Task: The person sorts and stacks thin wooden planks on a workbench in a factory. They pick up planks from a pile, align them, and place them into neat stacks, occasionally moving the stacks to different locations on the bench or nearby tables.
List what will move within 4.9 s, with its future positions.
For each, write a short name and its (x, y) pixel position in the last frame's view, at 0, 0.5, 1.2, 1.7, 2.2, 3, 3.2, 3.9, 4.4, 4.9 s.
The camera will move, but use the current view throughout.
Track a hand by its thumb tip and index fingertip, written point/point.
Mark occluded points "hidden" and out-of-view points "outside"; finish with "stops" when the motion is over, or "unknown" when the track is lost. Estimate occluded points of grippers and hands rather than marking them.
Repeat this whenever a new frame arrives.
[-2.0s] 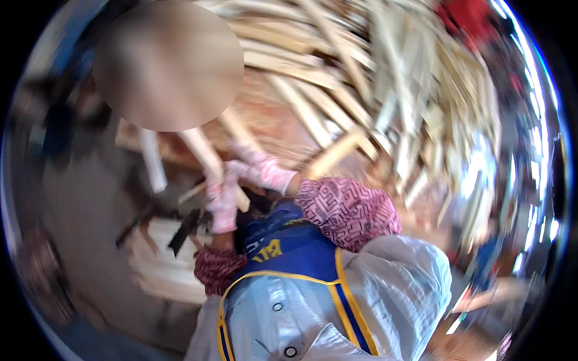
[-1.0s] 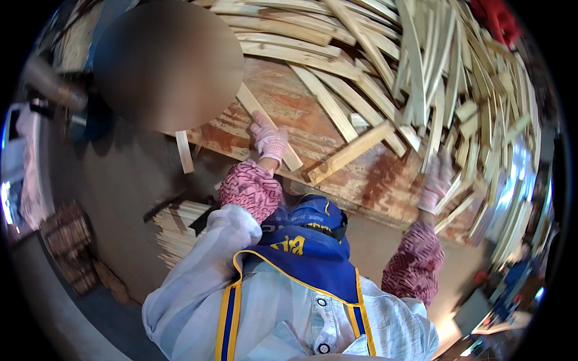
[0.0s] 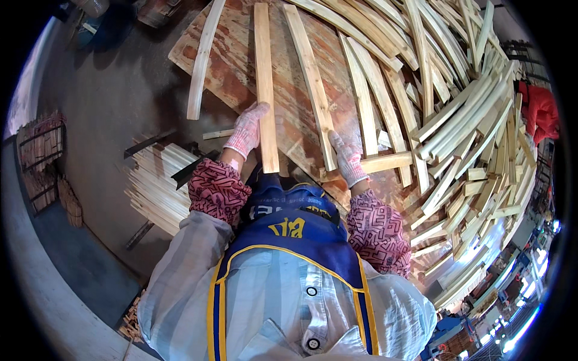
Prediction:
tan wooden plank: (265, 83) (256, 79) (209, 35) (205, 47) stops
knotted pale wooden plank: (312, 83) (311, 85) (304, 85) (263, 77) (253, 57) (258, 68) stops
pale wooden plank: hidden hidden hidden hidden (406, 21) (323, 67) (282, 60) (262, 67) stops
pale wooden plank: hidden hidden hidden hidden hidden (421, 19) (415, 63) (268, 68) stops
light tan wooden plank: hidden hidden hidden hidden hidden hidden hidden (335, 24) (307, 24) (277, 74)
left hand: (262, 102)/(271, 104) (258, 102)/(258, 101) (207, 79)/(190, 64) (273, 110)/(261, 103) (276, 100)/(262, 72) (313, 122)/(310, 113) (277, 135)/(266, 121) (263, 131)/(256, 106) (313, 81)/(309, 69) (271, 145)/(261, 121)
right hand: (333, 133)/(327, 137) (348, 138)/(317, 139) (335, 138)/(304, 145) (334, 103)/(338, 87) (398, 71)/(419, 56) (426, 42)/(422, 44) (394, 69)/(388, 66) (345, 70)/(349, 61) (344, 85)/(344, 92) (372, 65)/(377, 51)

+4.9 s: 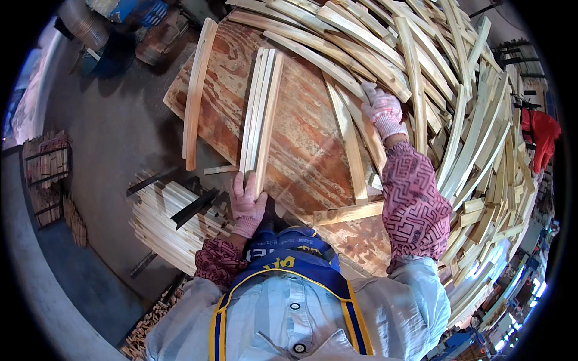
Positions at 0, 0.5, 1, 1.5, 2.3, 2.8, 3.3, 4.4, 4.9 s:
pale wooden plank: (321, 61) (288, 117) (271, 130) stops
pale wooden plank: (312, 41) (312, 41) (307, 79) (281, 111) (282, 126) (283, 136) stops
light tan wooden plank: hidden hidden (322, 47) (315, 52) (259, 92) (315, 93) (320, 98) (289, 131) (285, 139)
greyish wooden plank: hidden hidden hidden hidden (317, 52) (443, 232) hidden hidden hidden
pale wooden plank: hidden hidden hidden hidden hidden (448, 134) (448, 134) (336, 132) (287, 132)
left hand: (265, 191)/(254, 169) (300, 159)/(286, 142) (320, 133)/(315, 125) (300, 166)/(292, 141) (276, 149)/(280, 138) (332, 196)/(334, 177) (319, 137)/(310, 131) (280, 182)/(253, 150) (276, 172)/(258, 138)
right hand: (366, 105)/(371, 90) (360, 119)/(366, 109) (340, 137)/(338, 128) (356, 112)/(355, 102) (345, 102)/(344, 100) (404, 245)/(420, 246) (415, 208)/(433, 199) (334, 187)/(316, 191) (288, 211)/(292, 193)

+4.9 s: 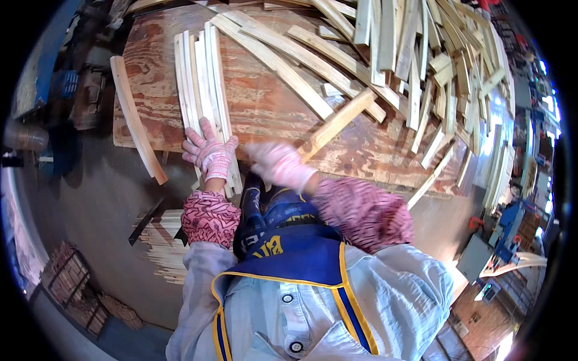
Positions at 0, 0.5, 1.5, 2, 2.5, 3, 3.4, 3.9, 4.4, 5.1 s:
golden wooden plank: (336, 125) (293, 144) (230, 106) (230, 106) (230, 106) (230, 106) hidden hidden hidden hidden
knotted wooden plank: (343, 61) (343, 61) (283, 95) (235, 96) (232, 99) (232, 99) hidden hidden hidden hidden
pale wooden plank: (312, 61) (312, 61) (312, 61) (290, 73) (252, 103) (241, 95) hidden hidden hidden hidden
pale wooden plank: (275, 65) (275, 65) (275, 65) (275, 65) (274, 67) (262, 93) (240, 78) (237, 77) (230, 69) (226, 87)
light tan wooden plank: hidden hidden (260, 35) (260, 35) (260, 35) (260, 35) (261, 25) (248, 36) (252, 66) (229, 73)
knotted pale wooden plank: hidden hidden hidden hidden hidden hidden hidden hidden outside (307, 31)
left hand: (234, 139)/(201, 120) (256, 196)/(267, 179) (290, 136)/(271, 131) (246, 149)/(229, 129) (258, 142)/(249, 139) (275, 117)/(276, 119) (251, 136)/(229, 116) (250, 132)/(235, 110) (268, 111)/(259, 107) (250, 131)/(233, 114)
right hand: (262, 164)/(256, 147) (281, 155)/(263, 145) (291, 153)/(289, 159) (332, 135)/(337, 120) (295, 110)/(304, 91) (286, 117)/(286, 117) (295, 70)/(300, 52) (267, 93)/(274, 67) (281, 128)/(277, 118) (308, 60)/(299, 56)

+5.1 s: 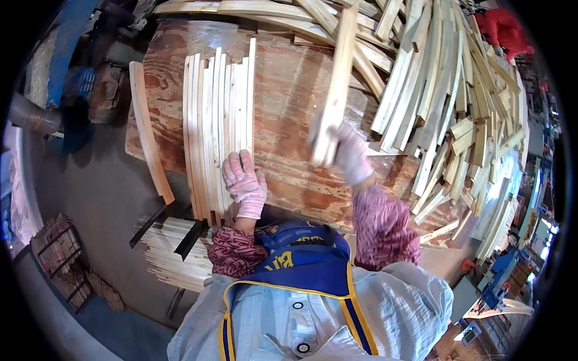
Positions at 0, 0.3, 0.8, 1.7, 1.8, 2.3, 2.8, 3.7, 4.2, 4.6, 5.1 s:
knotted pale wooden plank: (338, 86) (318, 99) (256, 125) hidden hidden hidden hidden hidden hidden hidden hidden
long pale wooden plank: (357, 54) (357, 54) (316, 74) (269, 113) (257, 114) (150, 127) (147, 108) stops
curved wooden plank: hidden hidden hidden (304, 116) (299, 109) (300, 134) (275, 138) (171, 124) (172, 137) stops
knotted pale wooden plank: hidden hidden hidden hidden hidden hidden hidden (266, 11) (235, 11) (237, 96) (274, 114)
light tan wooden plank: hidden hidden hidden hidden hidden hidden hidden hidden hidden (230, 24) (282, 18)
left hand: (262, 171)/(248, 153) (298, 165)/(291, 156) (300, 145)/(293, 130) (271, 169)/(278, 160) (259, 173)/(266, 164) (170, 168)/(153, 152) (226, 182)/(231, 150) (175, 177)/(168, 175) (276, 110)/(258, 84) (258, 121)/(260, 109) (271, 180)/(262, 157)
right hand: (332, 118)/(324, 109) (312, 150)/(316, 138) (313, 91)/(314, 93) (310, 181)/(335, 155) (309, 180)/(331, 155) (307, 197)/(307, 184) (272, 217)/(293, 184) (305, 32)/(310, 7) (237, 25)/(238, 14) (278, 47)/(270, 23) (344, 42)/(350, 41)

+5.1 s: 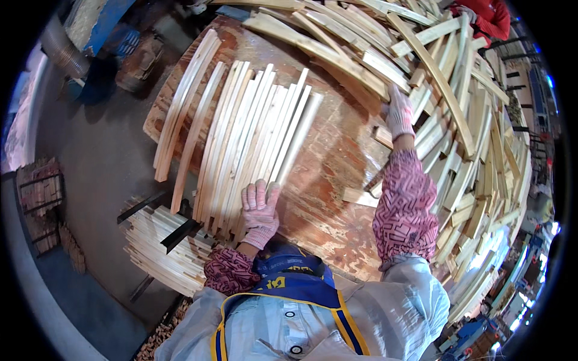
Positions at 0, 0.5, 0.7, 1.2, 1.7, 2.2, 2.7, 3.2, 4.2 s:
light tan wooden plank: (330, 56) (302, 122) (313, 127) (296, 149) hidden hidden hidden hidden hidden
golden wooden plank: hidden (340, 80) (336, 73) (326, 116) (283, 132) (269, 134) (325, 163) (370, 229) hidden
long greyish wooden plank: hidden hidden hidden hidden (335, 55) (348, 115) (399, 222) (405, 238) (407, 279)
whitish wooden plank: (363, 198) (363, 198) (363, 198) (363, 198) (363, 198) (363, 198) (363, 198) (363, 198) (367, 214)
left hand: (277, 205)/(276, 182) (326, 159)/(322, 156) (299, 203)/(293, 183) (334, 151)/(322, 130) (285, 186)/(275, 164) (268, 198)/(256, 173) (327, 252)/(333, 231) (344, 258)/(351, 226) (322, 225)/(331, 206)
right hand: (378, 95)/(384, 94) (354, 146)/(361, 131) (363, 107)/(366, 91) (347, 187)/(342, 177) (383, 103)/(389, 96) (359, 177)/(334, 179) (362, 245)/(383, 236) (373, 262)/(392, 246) (413, 232)/(432, 231)

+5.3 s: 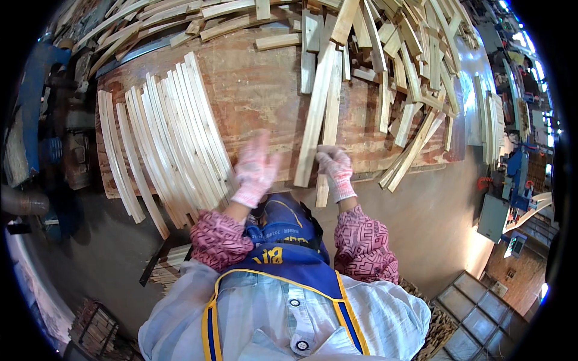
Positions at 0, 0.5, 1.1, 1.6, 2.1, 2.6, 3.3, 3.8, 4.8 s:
long pale wooden plank: (316, 113) (308, 110) (232, 128) (133, 153) (126, 143) stops
knotted pale wooden plank: (331, 117) (333, 126) (267, 130) (231, 126) (217, 120) stops
pale wooden plank: hidden hidden hidden hidden outside (273, 12) (254, 36) (221, 113) (217, 112)
pale wooden plank: hidden hidden hidden hidden hidden hidden outside (287, 3) (221, 104)
long pale wooden plank: hidden hidden hidden hidden hidden outside outside outside (264, 12)
left hand: (277, 158)/(263, 131) (296, 162)/(306, 149) (253, 166)/(253, 159) (164, 204)/(153, 195) (151, 186)/(134, 173) (265, 102)/(256, 91) (254, 99)/(234, 82) (249, 184)/(227, 170) (252, 166)/(231, 151)
right hand: (317, 154)/(318, 149) (323, 160)/(335, 147) (274, 152)/(275, 149) (241, 142)/(244, 140) (296, 79)/(300, 66) (308, 45)/(308, 51) (256, 62)/(260, 60) (282, 25)/(291, 18) (287, 49)/(276, 44)

